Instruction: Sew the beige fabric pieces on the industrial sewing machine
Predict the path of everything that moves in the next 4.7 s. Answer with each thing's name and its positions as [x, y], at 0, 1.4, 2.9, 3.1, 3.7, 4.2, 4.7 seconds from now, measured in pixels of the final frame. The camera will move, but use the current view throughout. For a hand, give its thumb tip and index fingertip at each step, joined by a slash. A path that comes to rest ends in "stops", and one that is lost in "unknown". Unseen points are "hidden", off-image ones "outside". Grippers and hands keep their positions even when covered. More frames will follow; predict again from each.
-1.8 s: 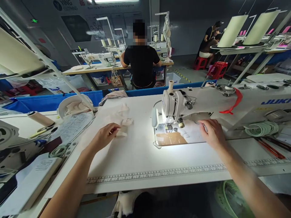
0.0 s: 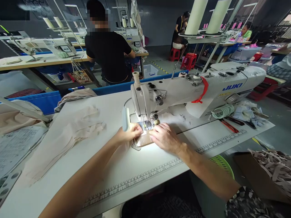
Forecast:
small sheer fabric piece: [147, 139] [151, 133] [149, 133] [144, 137] [141, 140] [142, 140] [143, 138]
long beige mesh fabric piece: [114, 159] [119, 152] [113, 154] [114, 160] [101, 176] [90, 160] [90, 160]
long beige mesh fabric piece: [59, 144] [59, 144] [59, 144] [59, 144] [59, 144] [60, 143] [57, 136]
left hand: [142, 133]/[139, 134] [144, 137]/[146, 133] [134, 131]/[135, 133] [130, 133]/[129, 138] [113, 146]/[110, 151] [83, 128]/[87, 125] [45, 115]/[60, 118]
right hand: [151, 135]/[151, 137] [156, 126]/[153, 128] [154, 125]/[154, 130] [147, 134]/[147, 138] [143, 136]/[142, 139] [148, 132]/[145, 136] [152, 132]/[146, 133]

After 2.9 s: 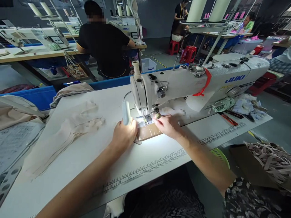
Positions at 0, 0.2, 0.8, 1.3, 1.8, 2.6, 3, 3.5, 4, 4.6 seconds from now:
small sheer fabric piece: [149, 127] [144, 132] [141, 135] [142, 135] [143, 133] [145, 134] [145, 134] [146, 133] [145, 134] [149, 130]
long beige mesh fabric piece: [114, 148] [116, 154] [103, 168] [92, 154] stops
long beige mesh fabric piece: [61, 139] [61, 139] [61, 139] [59, 139] [55, 131] [116, 160] [117, 155] [118, 155] [119, 158] [122, 159]
left hand: [134, 125]/[135, 127] [130, 127]/[129, 133] [113, 140]/[110, 145] [82, 123]/[86, 120] [40, 110]/[56, 113] [139, 129]/[135, 134] [143, 128]/[139, 130] [144, 127]/[140, 130] [141, 127]/[139, 130] [144, 137]/[147, 131]
right hand: [155, 119]/[155, 124] [147, 129]/[147, 132] [144, 130]/[142, 133] [149, 126]/[145, 130] [152, 126]/[146, 127] [148, 133]/[147, 132] [150, 133]/[147, 131] [152, 131]/[149, 130] [150, 133]/[146, 130] [153, 126]/[148, 125]

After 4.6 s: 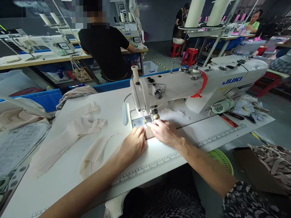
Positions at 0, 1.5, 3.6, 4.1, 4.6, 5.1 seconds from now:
small sheer fabric piece: [149, 131] [153, 125] hidden hidden hidden hidden
long beige mesh fabric piece: [122, 159] [122, 151] hidden hidden hidden hidden
small sheer fabric piece: hidden hidden [167, 119] [171, 119] [141, 134] [140, 131]
left hand: [143, 138]/[147, 132] [144, 130]/[147, 126] [158, 201]/[164, 192] [167, 121]/[165, 125] [134, 133]/[131, 137] [125, 130]/[128, 133]
right hand: [153, 127]/[148, 126] [153, 116]/[155, 120] [177, 117]/[175, 119] [176, 119]/[176, 120] [151, 135]/[146, 131] [144, 130]/[138, 126]

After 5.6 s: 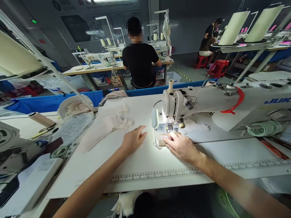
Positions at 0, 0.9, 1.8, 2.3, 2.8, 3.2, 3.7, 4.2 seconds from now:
small sheer fabric piece: [164, 139] [164, 139] [164, 141] [166, 141] [165, 141] [167, 141] [170, 136] [171, 135]
long beige mesh fabric piece: [103, 130] [105, 134] hidden hidden hidden [143, 154] [144, 146] [144, 145]
left hand: [143, 132]/[144, 128] [126, 134]/[124, 134] unknown
right hand: [167, 142]/[165, 143] [169, 141]/[167, 141] [168, 143]/[169, 143] [170, 141]/[170, 142] [170, 142]/[167, 140] [169, 142]/[167, 140] [177, 133]/[173, 134] [175, 128]/[174, 130]

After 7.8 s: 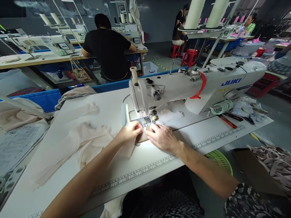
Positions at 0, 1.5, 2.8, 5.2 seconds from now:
small sheer fabric piece: [145, 136] [149, 131] [150, 127] hidden
left hand: [142, 129]/[140, 131] [143, 135]/[145, 131] [143, 131]/[145, 128] unknown
right hand: [149, 135]/[147, 135] [157, 126]/[149, 125] [152, 117]/[155, 122] [171, 115]/[170, 118]

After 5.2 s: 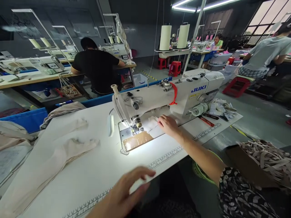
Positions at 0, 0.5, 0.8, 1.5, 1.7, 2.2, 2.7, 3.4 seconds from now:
small sheer fabric piece: [151, 124] [156, 125] [149, 129] [137, 142] [137, 142] [135, 144] stops
long beige mesh fabric piece: [52, 162] [52, 162] [52, 162] [43, 170] [42, 170] [68, 177] [95, 172] hidden
right hand: [159, 121]/[158, 124] [159, 124]/[159, 125] [161, 120]/[160, 121] [162, 120]/[161, 119] [164, 119]/[161, 118] [131, 153]/[131, 150] [133, 145]/[134, 143] [139, 141]/[139, 142]

